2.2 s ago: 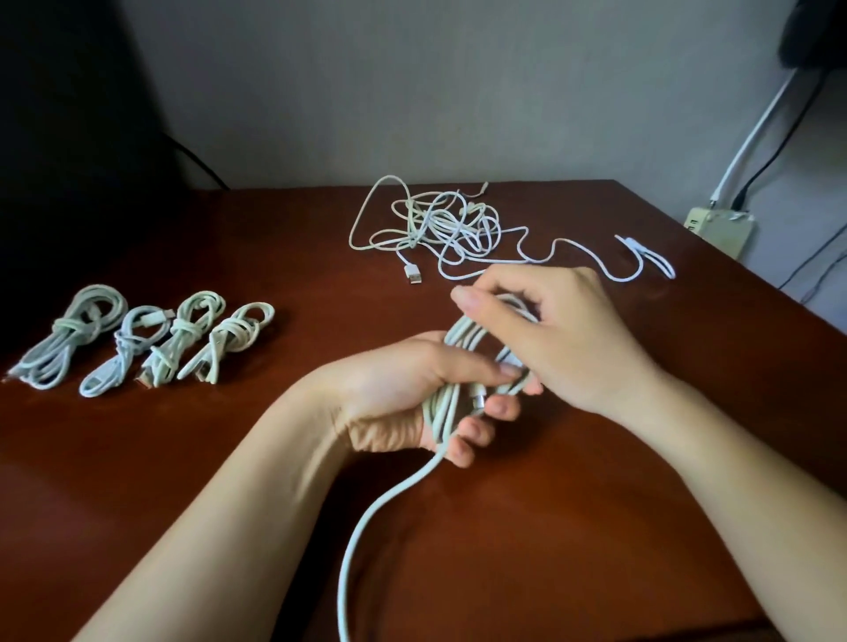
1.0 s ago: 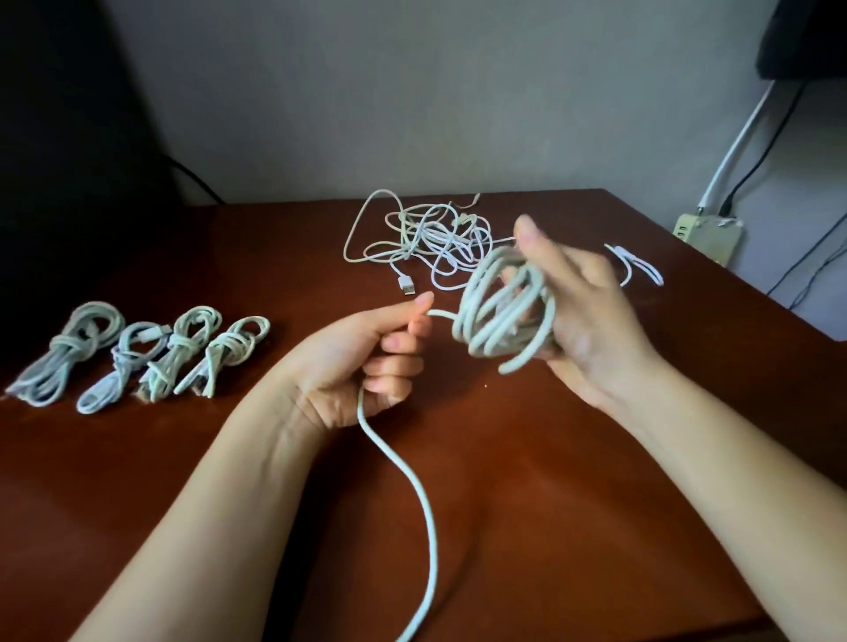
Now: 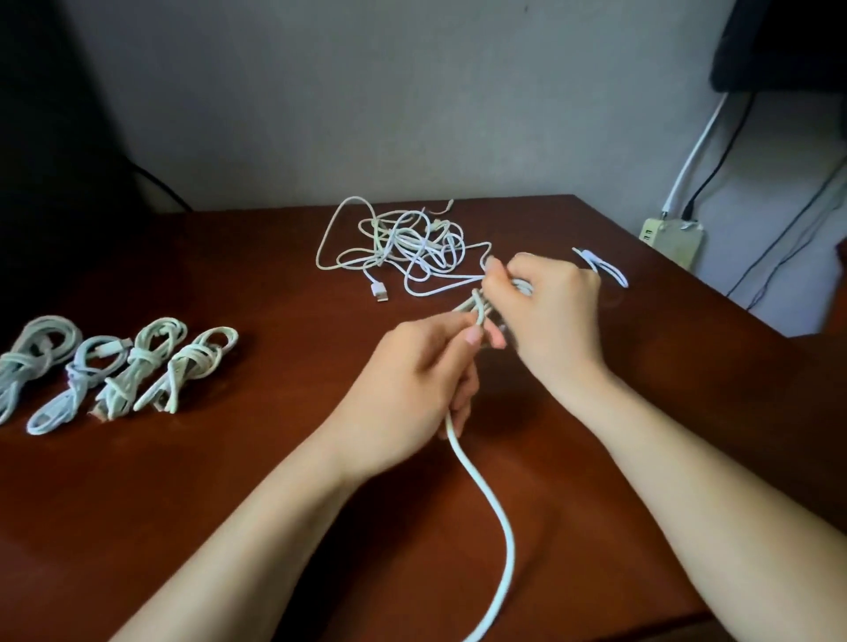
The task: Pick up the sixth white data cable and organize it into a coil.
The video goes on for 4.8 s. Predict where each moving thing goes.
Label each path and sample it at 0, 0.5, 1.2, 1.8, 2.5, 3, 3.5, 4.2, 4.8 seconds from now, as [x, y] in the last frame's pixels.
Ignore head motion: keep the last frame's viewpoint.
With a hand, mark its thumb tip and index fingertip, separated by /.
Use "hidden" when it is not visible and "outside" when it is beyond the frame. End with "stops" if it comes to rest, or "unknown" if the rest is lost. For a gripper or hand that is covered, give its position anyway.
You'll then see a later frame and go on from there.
thick white data cable: [482, 307] [511, 262] [462, 318] [414, 387] [434, 378] [448, 318] [468, 271] [412, 390] [459, 308]
left hand: [477, 326]/[501, 352] [543, 370]/[545, 415] [390, 293]/[365, 322] [362, 286]/[368, 308] [448, 309]/[466, 347] [484, 354]/[482, 403] [426, 313]/[409, 360] [384, 286]/[369, 331] [467, 346]/[492, 368]
right hand: [491, 253]/[525, 303] [530, 238]/[534, 273] [463, 278]/[472, 318] [399, 335]/[466, 365] [449, 305]/[435, 308] [473, 271]/[462, 299] [490, 227]/[487, 274] [400, 334]/[445, 360] [475, 258]/[499, 294]

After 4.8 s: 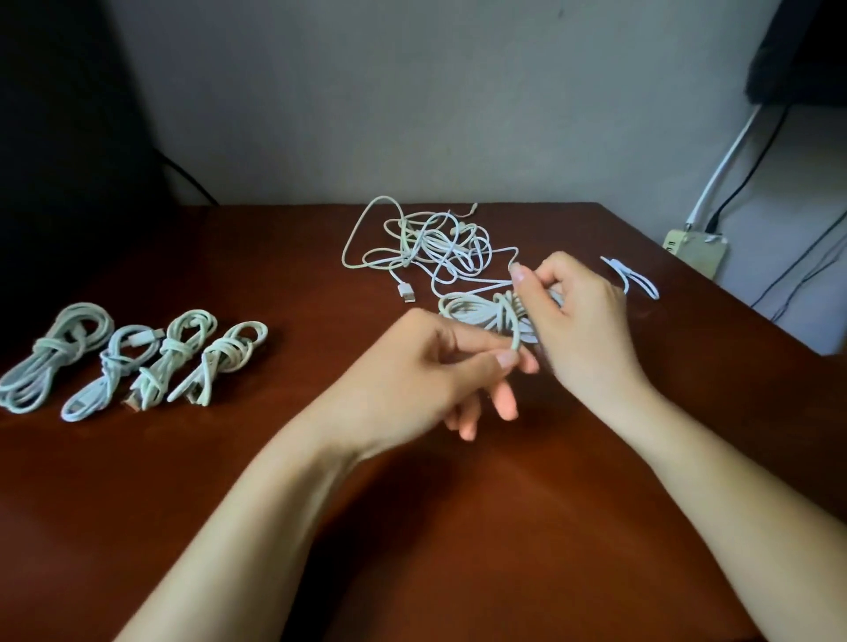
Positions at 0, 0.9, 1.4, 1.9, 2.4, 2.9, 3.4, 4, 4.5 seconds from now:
thick white data cable: [498, 314] [477, 372] [455, 385] [472, 354] [469, 325] [468, 317] [457, 312] [456, 324] [451, 323]
left hand: [508, 353]/[533, 377] [466, 386]/[480, 377] [460, 348]/[464, 320] [498, 341]/[511, 306] [470, 319]/[493, 301] [460, 299]/[487, 309] [445, 297]/[470, 309] [448, 308]/[466, 323] [442, 308]/[450, 316]
right hand: [512, 263]/[536, 301] [488, 294]/[497, 337] [446, 327]/[485, 352] [479, 289]/[500, 322] [506, 271]/[477, 290] [465, 312]/[455, 307] [465, 330]/[451, 299] [469, 325]/[456, 302] [470, 300]/[453, 311]

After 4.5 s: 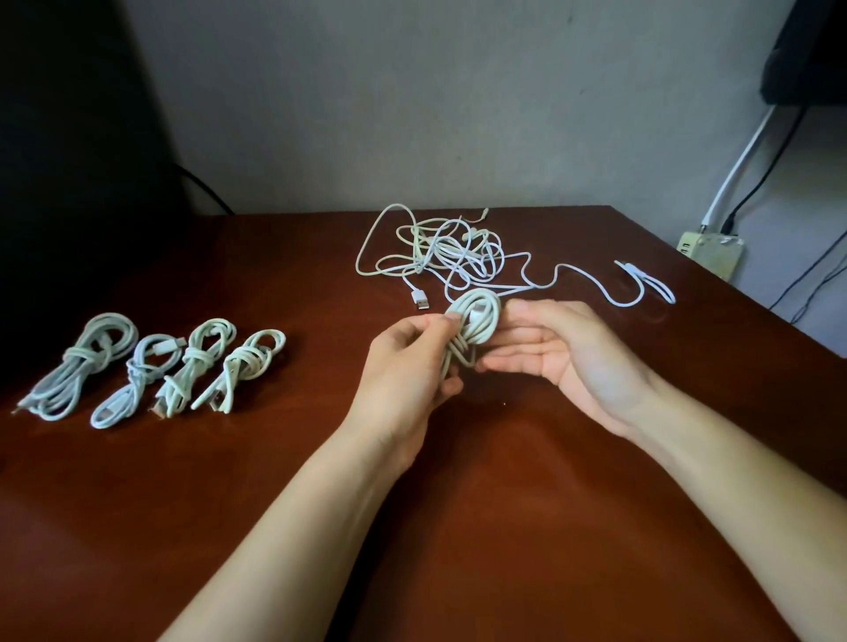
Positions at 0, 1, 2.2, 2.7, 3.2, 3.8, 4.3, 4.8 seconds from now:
thick white data cable: [466, 331] [485, 337] [473, 349] [477, 353] [477, 353] [470, 363] [467, 367] [481, 351]
left hand: [457, 316]/[465, 323] [502, 331]/[491, 315] [483, 289]/[497, 368] [499, 292]/[463, 380] [495, 296]/[473, 378] [492, 276]/[513, 360] unknown
right hand: [486, 309]/[468, 319] [515, 283]/[483, 300] [494, 287]/[481, 313] [502, 285]/[464, 296] [501, 288]/[468, 303] [482, 298]/[471, 310] [472, 299]/[467, 313] [490, 290]/[481, 297]

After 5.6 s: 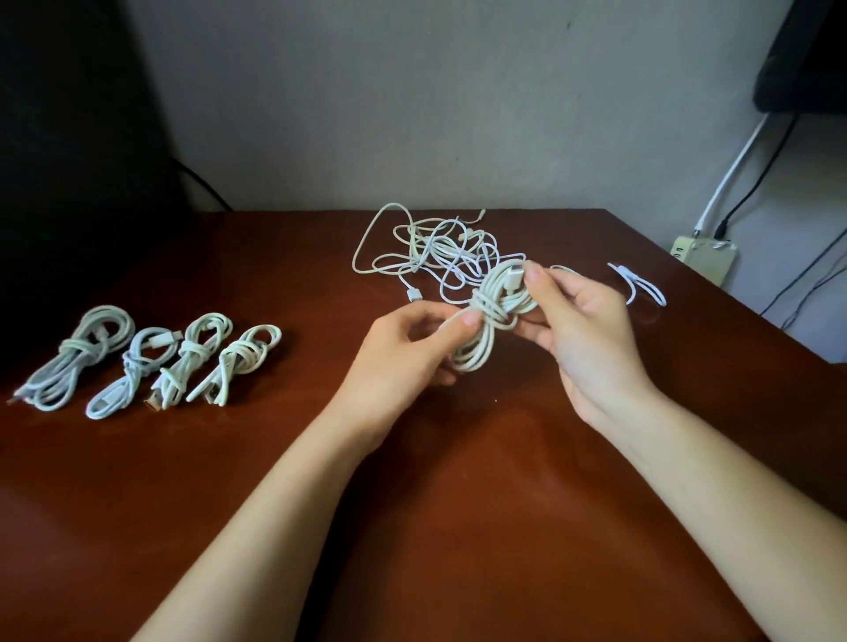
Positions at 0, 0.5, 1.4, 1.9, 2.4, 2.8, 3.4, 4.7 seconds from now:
thick white data cable: [490, 312] [497, 316] [477, 328] [475, 332] [481, 353] [484, 352] [478, 349] [58, 386]
left hand: [480, 315]/[474, 325] [520, 383]/[499, 283] [496, 339]/[492, 312] [496, 329]/[497, 316] [513, 376]/[484, 354] [531, 376]/[497, 353] [519, 378]/[491, 336] [111, 434]/[62, 383]
right hand: [524, 269]/[501, 268] [524, 276]/[504, 272] [499, 291]/[484, 280] [501, 286]/[484, 284] [496, 292]/[484, 311] [497, 287]/[490, 323] [502, 284]/[486, 319] [64, 353]/[79, 315]

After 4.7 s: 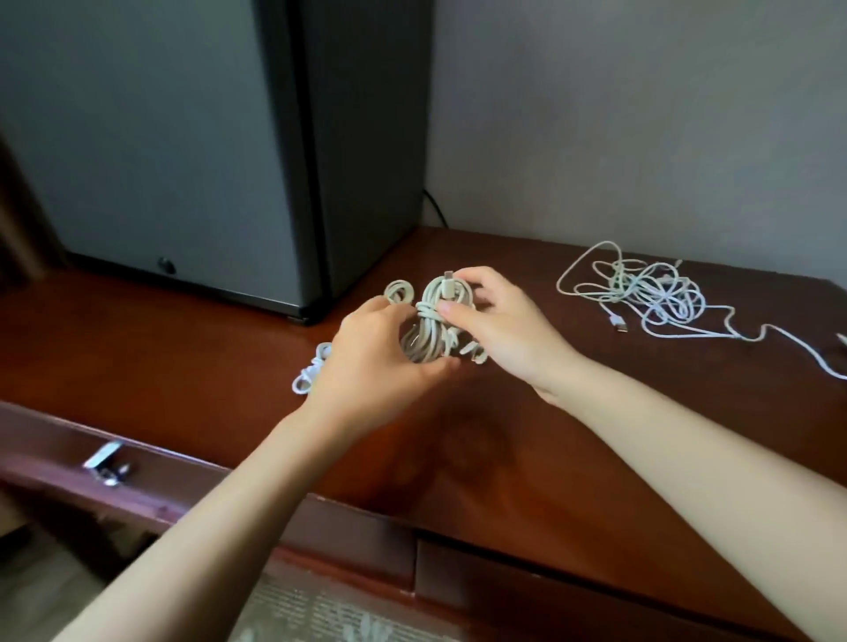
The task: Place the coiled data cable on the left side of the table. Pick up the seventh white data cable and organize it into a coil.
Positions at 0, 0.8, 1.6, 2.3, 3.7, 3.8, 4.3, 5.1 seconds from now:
thick white data cable: [434, 318] [387, 357] [437, 351] stops
bluish-white data cable: [688, 311] [688, 311] [688, 311] [710, 324] [725, 310] [759, 310] [747, 326] [760, 324]
left hand: [463, 352]/[429, 318] [430, 390]/[380, 336] [710, 350]/[679, 315] [716, 368]/[710, 352] [678, 357]/[716, 327] [677, 349]/[716, 314] [767, 406]/[776, 402] [665, 337]/[657, 331]
right hand: [435, 300]/[439, 280] [393, 331]/[396, 314] [710, 335]/[695, 331] [815, 369]/[833, 353] [813, 293]/[805, 294] [843, 282]/[831, 285] [733, 328]/[739, 327] outside/[801, 337]

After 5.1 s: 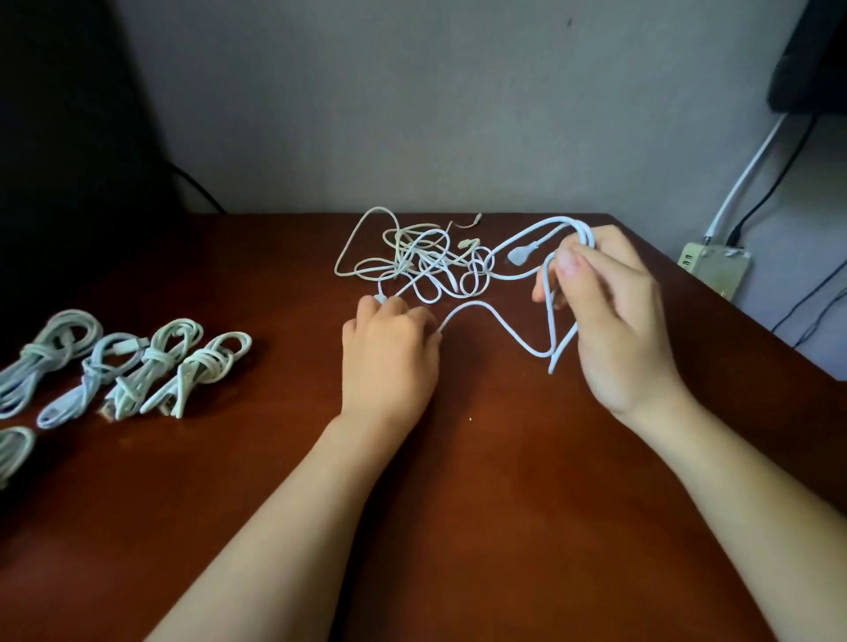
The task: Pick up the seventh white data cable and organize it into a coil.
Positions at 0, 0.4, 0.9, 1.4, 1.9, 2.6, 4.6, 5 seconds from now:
bluish-white data cable: [529, 281] [512, 280] [518, 290] [515, 302] [499, 304] [509, 273] [503, 289] [482, 316]
left hand: [434, 318]/[430, 311] [386, 318]/[383, 291] [447, 318]/[443, 267] [504, 362]/[520, 326] [393, 288]/[384, 259] [478, 268]/[476, 317] [385, 236]/[398, 266] [314, 245]/[305, 246]
right hand: [564, 248]/[538, 302] [507, 293]/[524, 311] [512, 283]/[536, 305] [515, 289]/[505, 311] [510, 293]/[501, 308] [537, 265]/[530, 267] [561, 247]/[555, 261] [523, 278]/[523, 279]

